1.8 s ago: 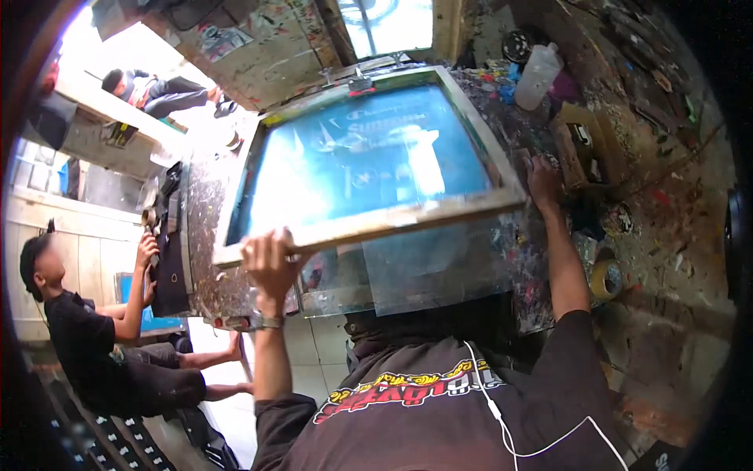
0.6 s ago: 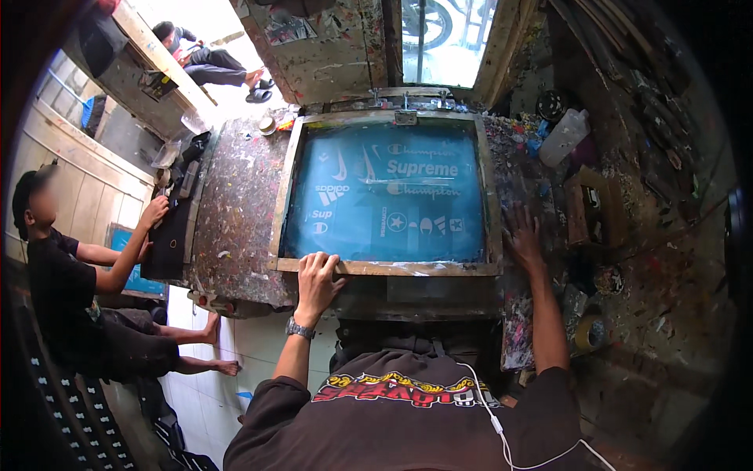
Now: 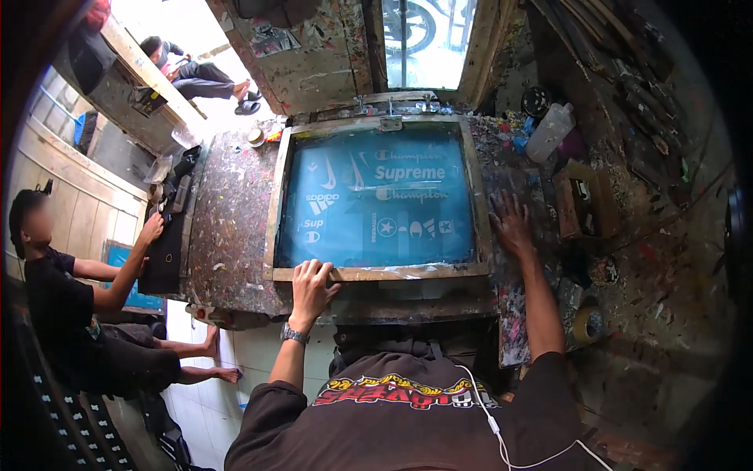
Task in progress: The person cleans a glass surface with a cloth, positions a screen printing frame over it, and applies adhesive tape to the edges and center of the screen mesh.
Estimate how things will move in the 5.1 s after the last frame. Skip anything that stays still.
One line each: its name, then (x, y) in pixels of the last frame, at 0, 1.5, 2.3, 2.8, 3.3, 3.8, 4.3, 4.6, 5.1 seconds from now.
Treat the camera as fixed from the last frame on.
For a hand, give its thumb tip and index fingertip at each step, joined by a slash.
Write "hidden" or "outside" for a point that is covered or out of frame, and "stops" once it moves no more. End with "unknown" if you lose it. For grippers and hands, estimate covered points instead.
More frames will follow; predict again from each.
left hand: (337, 286)/(331, 267) (336, 289)/(329, 270) (336, 287)/(323, 268) (338, 287)/(324, 270) (336, 292)/(322, 272) stops
right hand: (492, 216)/(494, 196) (497, 210)/(496, 194) (544, 264)/(548, 262) (543, 269)/(543, 267) (543, 265)/(543, 265) (540, 269)/(543, 266) (546, 268)/(547, 264) stops

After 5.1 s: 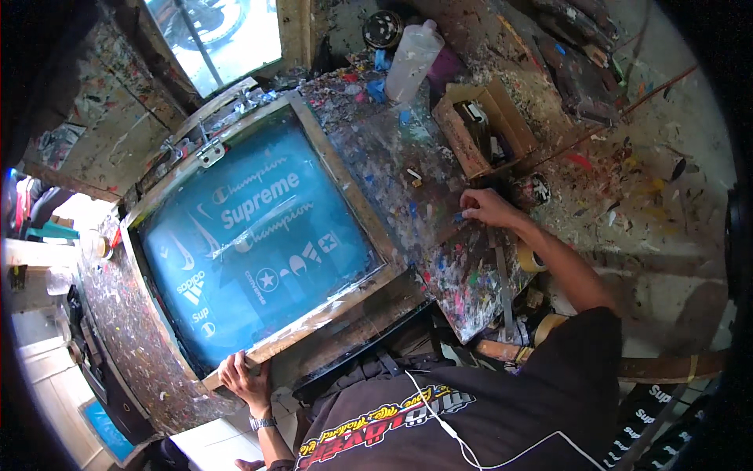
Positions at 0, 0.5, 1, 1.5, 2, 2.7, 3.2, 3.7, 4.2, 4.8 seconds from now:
right hand: (463, 215)/(466, 208) (461, 215)/(462, 207) (464, 208)/(463, 202) (460, 212)/(460, 206) (450, 198)/(452, 192) (424, 150)/(423, 139) (401, 122)/(410, 119) (406, 119)/(407, 114) (406, 132)/(407, 129) (408, 126)/(421, 127)

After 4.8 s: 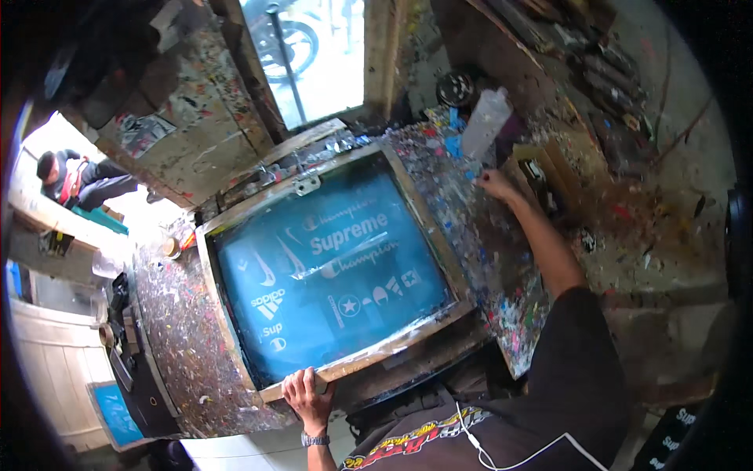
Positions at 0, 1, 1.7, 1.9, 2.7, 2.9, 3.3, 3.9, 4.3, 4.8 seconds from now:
wooden screen printing frame with blue mesh: (331, 267) (319, 271) (239, 132) (236, 129) (293, 159) (308, 268) stops
dark cleaning cloth: (555, 246) (555, 246) (560, 257) (536, 243) (545, 258) (543, 265) (497, 277) (505, 279) (501, 202) (498, 215)
translucent plastic bottle: (485, 125) (485, 125) (485, 125) (485, 125) (485, 125) (485, 125) (485, 125) (476, 118) (475, 183) (473, 176)
left hand: (332, 382)/(306, 372) (328, 385)/(306, 375) (77, 183)/(78, 172) (77, 166)/(77, 157) (156, 264)/(125, 244) (297, 382)/(269, 378) (380, 335)/(351, 304) (473, 129)/(449, 100) (465, 203)/(491, 168) (464, 193)/(497, 178)
right hand: (466, 181)/(476, 182) (459, 196)/(462, 189) (539, 265)/(544, 256) (529, 250)/(532, 239) (559, 238)/(545, 228) (554, 243)/(542, 236) (477, 289)/(486, 269) (495, 278)/(494, 265) (497, 200)/(496, 194) (494, 217)/(492, 208)

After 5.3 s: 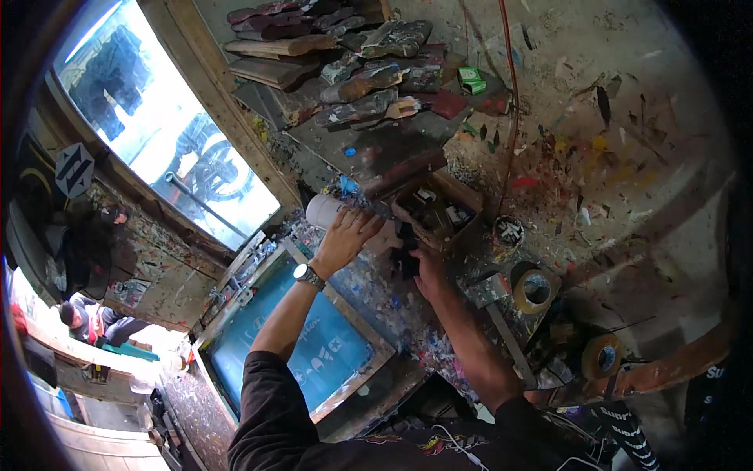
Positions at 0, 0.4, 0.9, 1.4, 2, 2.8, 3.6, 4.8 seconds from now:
dark cleaning cloth: (406, 251) (428, 266) (410, 284) (338, 347) (334, 363) (323, 323) (302, 312) (236, 342)
translucent plastic bottle: (349, 223) (357, 191) stops
left hand: (359, 243)/(379, 218) (375, 196)/(346, 170) (375, 308)/(348, 269) (337, 361)/(283, 340) (348, 372)/(311, 350) (320, 331)/(317, 316) (299, 314)/(291, 300) (209, 328)/(214, 307)
right hand: (411, 250)/(411, 242) (433, 266)/(430, 258) (415, 279)/(419, 267) (336, 350)/(331, 337) (332, 354)/(327, 344) (341, 328)/(312, 325) (310, 340)/(293, 312) (295, 318)/(242, 340)

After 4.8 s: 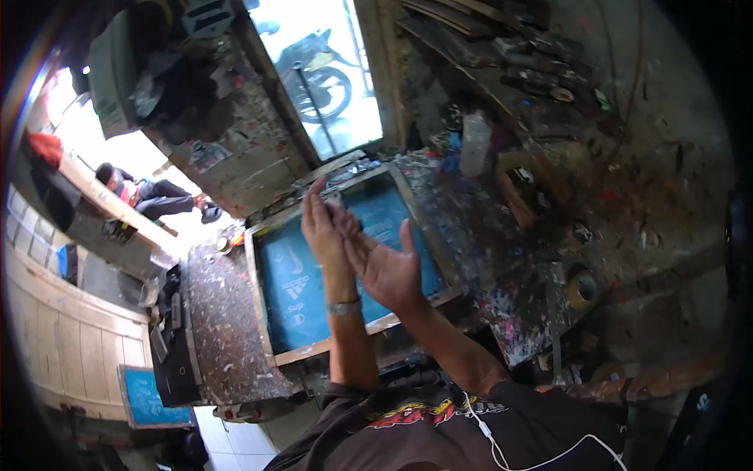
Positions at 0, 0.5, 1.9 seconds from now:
dark cleaning cloth: (342, 218) (356, 245) (463, 288)
left hand: (320, 193)/(331, 178) (353, 238)/(345, 226) (486, 314)/(467, 284)
right hand: (415, 215)/(354, 217) (362, 280)/(348, 249) (472, 264)/(455, 262)

